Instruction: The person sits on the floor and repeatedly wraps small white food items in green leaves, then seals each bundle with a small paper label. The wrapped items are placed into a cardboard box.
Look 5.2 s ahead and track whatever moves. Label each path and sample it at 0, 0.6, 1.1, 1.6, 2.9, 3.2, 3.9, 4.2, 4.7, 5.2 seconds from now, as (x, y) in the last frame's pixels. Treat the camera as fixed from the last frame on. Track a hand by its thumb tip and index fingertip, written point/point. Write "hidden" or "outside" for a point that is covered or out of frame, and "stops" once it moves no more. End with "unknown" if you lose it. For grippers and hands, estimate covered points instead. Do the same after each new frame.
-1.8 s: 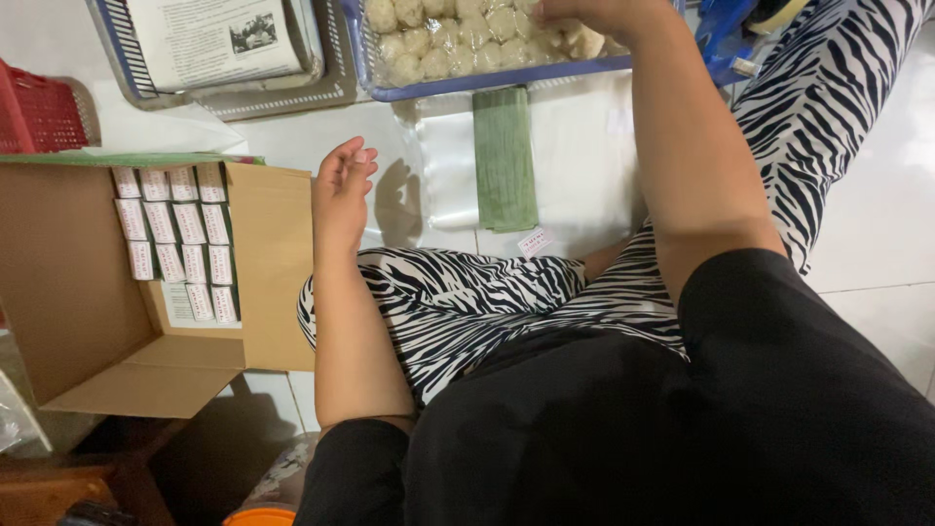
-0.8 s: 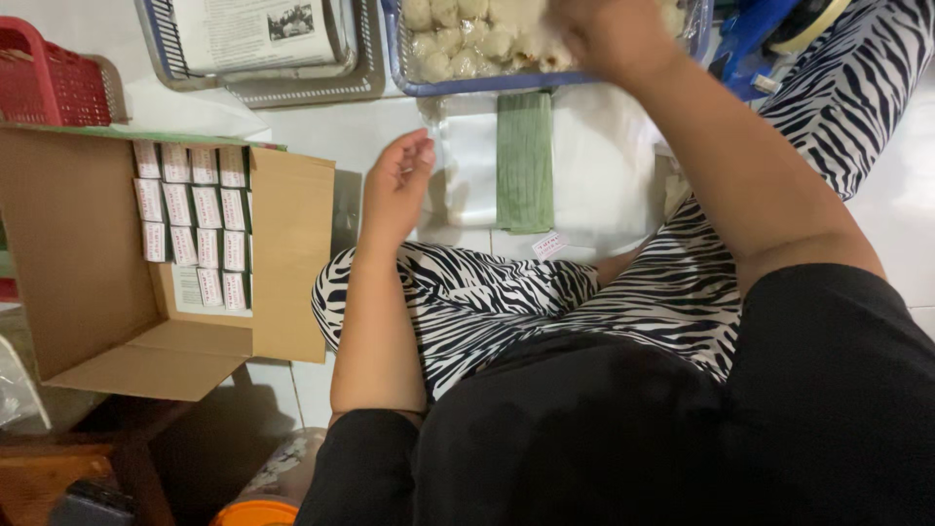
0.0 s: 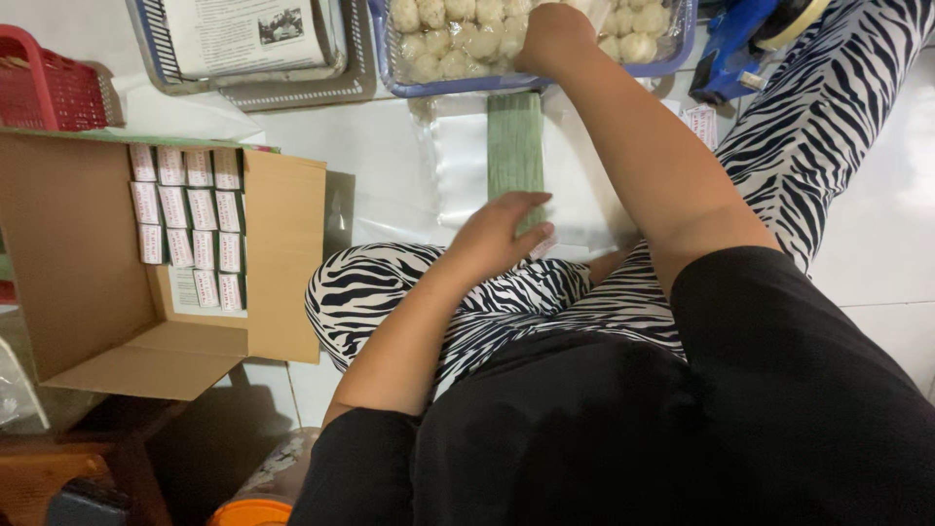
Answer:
white rice ball: hidden (544, 26) (559, 132) (535, 166) (552, 173) (559, 174) (567, 187) (570, 182) (574, 175) (577, 169)
translucent plastic sheet: (590, 15) (549, 34) (544, 168) (537, 225) (562, 164) (582, 154) (561, 166) (545, 161) (551, 161) (578, 175)
left hand: (548, 227)/(544, 197) (517, 183)/(509, 153) (517, 141)/(518, 124) (497, 144)/(542, 126) (568, 199)/(562, 149) (564, 180)/(559, 148) (570, 179)/(560, 161) (549, 159)/(551, 149) (522, 165)/(534, 138) (513, 126)/(463, 110)
right hand: (514, 65)/(539, 43) (536, 42)/(550, 29) (646, 26)/(522, 106) (555, 145)/(518, 136) (597, 158)/(596, 148) (611, 201)/(629, 169) (579, 162)/(578, 148) (568, 164)/(566, 154) (569, 215)/(560, 177) (575, 189)/(581, 168)

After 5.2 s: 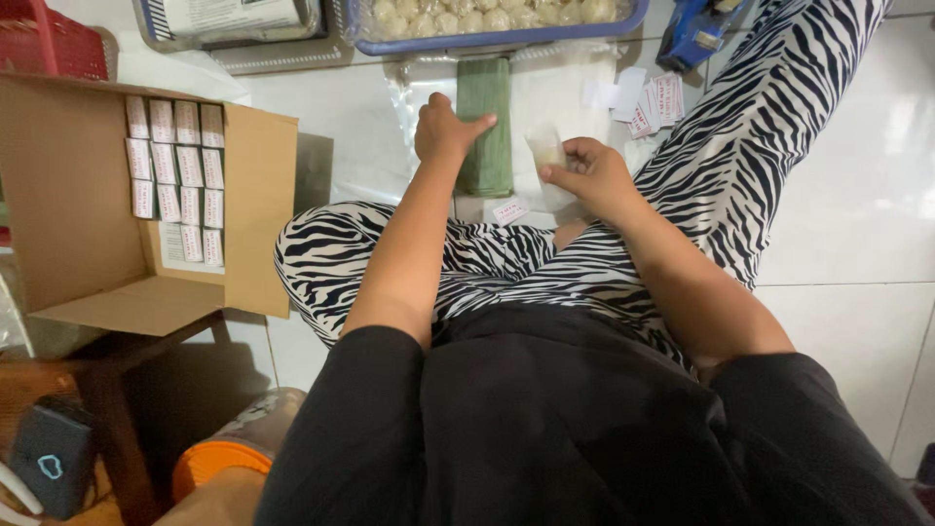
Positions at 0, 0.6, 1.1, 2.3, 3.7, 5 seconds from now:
white rice ball: (548, 155) (540, 121) (521, 115) (534, 142) hidden hidden
translucent plastic sheet: (549, 161) (540, 123) (520, 122) (531, 139) hidden hidden
green leaf wrapper: (485, 127) (506, 125) (533, 176) (544, 207) (592, 209) (534, 180)
left hand: (492, 116)/(446, 100) (478, 115)/(481, 94) (498, 120)/(514, 109) (525, 153)/(537, 137) (539, 170)/(539, 152) (523, 170)/(517, 129)
right hand: (545, 173)/(554, 155) (543, 133)/(545, 110) (526, 130)/(531, 109) (545, 202)/(504, 186) (558, 169)/(550, 156) (541, 171)/(532, 133)

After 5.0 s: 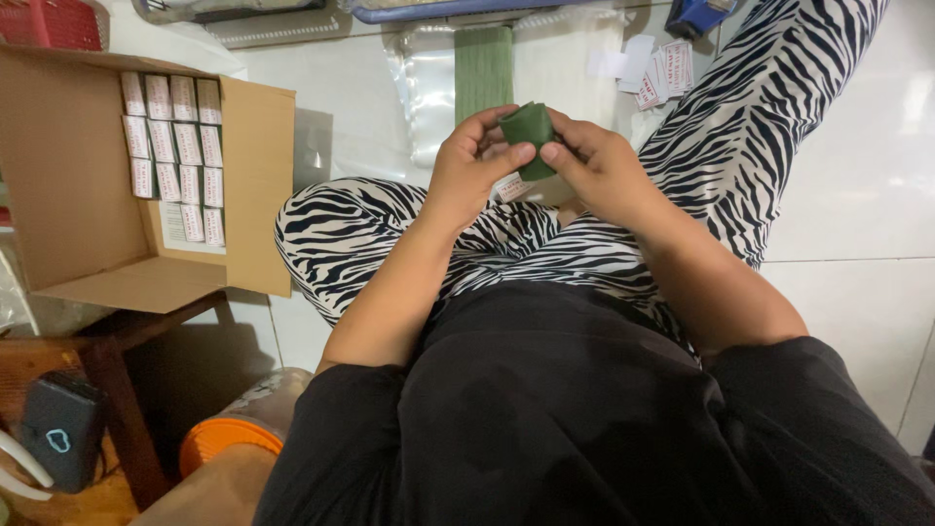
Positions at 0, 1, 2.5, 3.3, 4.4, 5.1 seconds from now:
green leaf wrapper: (529, 140) (559, 136) (540, 127) (524, 133) (462, 103) (480, 106)
clear plastic wrapper: hidden (438, 112) (533, 135) (524, 139) (477, 102) (488, 109)
white paper label with red print: (510, 187) (510, 187) (510, 187) (510, 187) hidden (541, 153)
left hand: (526, 152)/(520, 110) (440, 73)/(413, 78) (531, 132)/(520, 112) (524, 144)/(519, 110) (457, 104)/(428, 74) (476, 109)/(445, 71)
right hand: (544, 152)/(535, 114) (566, 148)/(560, 129) (557, 140)/(537, 128) (541, 138)/(525, 134) (525, 187)/(523, 186) (549, 152)/(545, 141)

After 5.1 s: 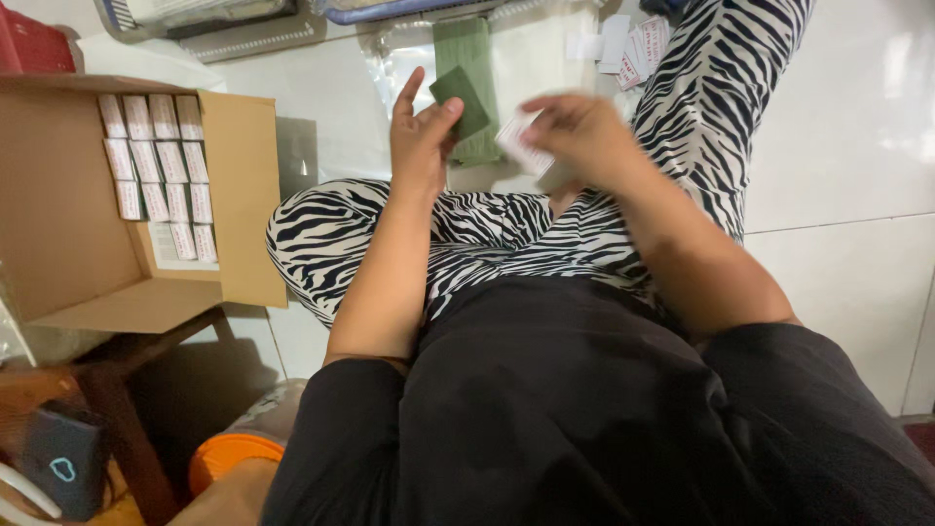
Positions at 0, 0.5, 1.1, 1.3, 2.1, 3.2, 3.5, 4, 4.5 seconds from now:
green leaf wrapper: (459, 104) (491, 122) (487, 122) (488, 121) (488, 119) (509, 144) (512, 149) (505, 145) (503, 149)
clear plastic wrapper: (467, 107) (497, 122) (490, 123) (491, 122) (490, 122) (509, 144) (512, 149) (509, 140) (503, 149)
white paper label with red print: (523, 143) (518, 111) (498, 120) (496, 121) (492, 124) (507, 145) (511, 147) (516, 128) hidden
left hand: (455, 107)/(421, 72) (486, 126)/(452, 81) (488, 125)/(451, 78) (489, 125)/(452, 76) (489, 126)/(451, 79) (508, 144)/(503, 110) (502, 143)/(507, 124) (494, 131)/(496, 121) (507, 175)/(495, 137)
right hand: (531, 142)/(526, 131) (526, 97)/(530, 97) (515, 111)/(515, 104) (511, 111)/(511, 105) (501, 120)/(506, 104) (524, 134)/(523, 117) (517, 144)/(520, 122) (521, 162)/(508, 146) (519, 167)/(514, 133)

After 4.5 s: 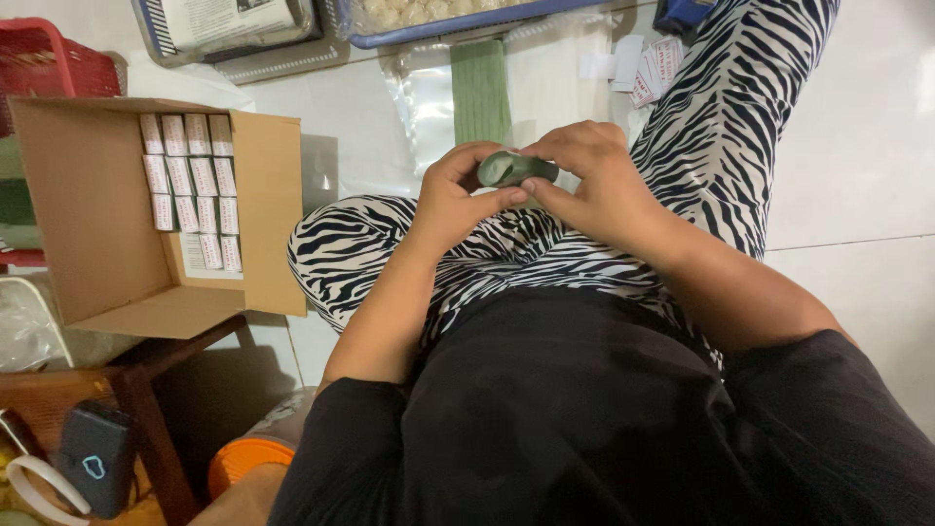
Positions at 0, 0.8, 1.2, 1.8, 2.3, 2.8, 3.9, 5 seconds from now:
green leaf wrapper: (517, 169) (480, 147) (474, 147) (478, 136) (494, 145) (490, 141) (513, 177) (228, 178)
clear plastic wrapper: (517, 169) (481, 141) (475, 143) (479, 132) (494, 145) (490, 141) (513, 177) (228, 178)
white paper label with red print: hidden hidden hidden hidden hidden (478, 134) (511, 162) (258, 238)
left hand: (520, 195)/(510, 157) (477, 151)/(462, 114) (470, 148)/(455, 115) (474, 139)/(463, 113) (497, 158)/(479, 129) (491, 168)/(478, 159) (507, 200)/(496, 156) (253, 163)/(210, 141)

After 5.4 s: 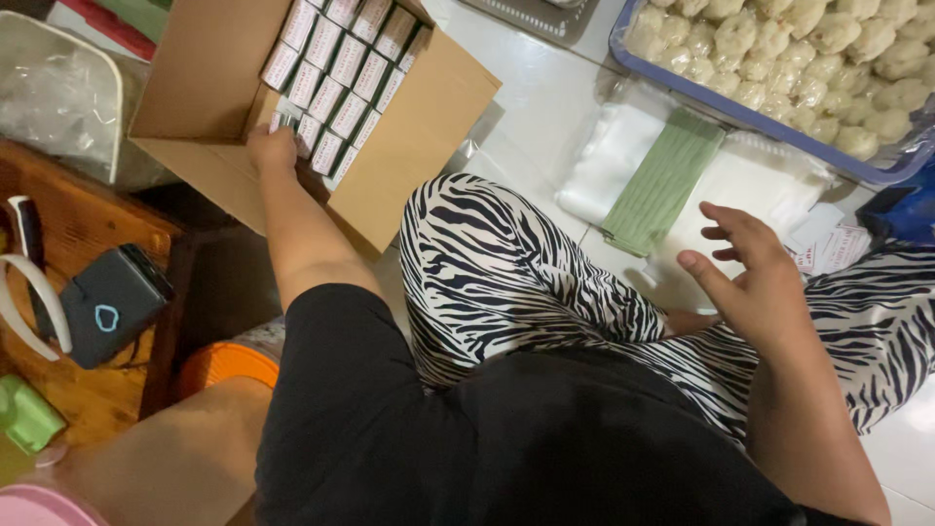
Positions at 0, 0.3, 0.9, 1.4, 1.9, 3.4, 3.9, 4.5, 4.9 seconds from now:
green leaf wrapper: (288, 115) (288, 116) (303, 128) stops
clear plastic wrapper: (288, 115) (288, 116) (303, 128) stops
white paper label with red print: (285, 113) (286, 116) (301, 126) stops
translucent plastic sheet: hidden hidden (733, 222) (733, 222) (715, 221) (737, 50) (752, 81) (749, 149) (712, 197)
white rice ball: hidden hidden hidden hidden hidden hidden hidden (714, 164) (712, 191)
left hand: (287, 119)/(277, 107) (273, 95)/(257, 76) (629, 106)/(618, 57) (680, 217)/(670, 193) (711, 195)/(697, 137) (686, 218)/(689, 222) (678, 208)/(682, 211) (674, 141)/(712, 127) (668, 153)/(661, 159)
right hand: (683, 256)/(706, 208) (680, 252)/(702, 210) (717, 217)/(788, 214) (728, 202)/(746, 214) (755, 216)/(765, 201) (723, 73)/(735, 60) (755, 90)/(760, 83) (740, 175)/(725, 160) (743, 204)/(735, 188)

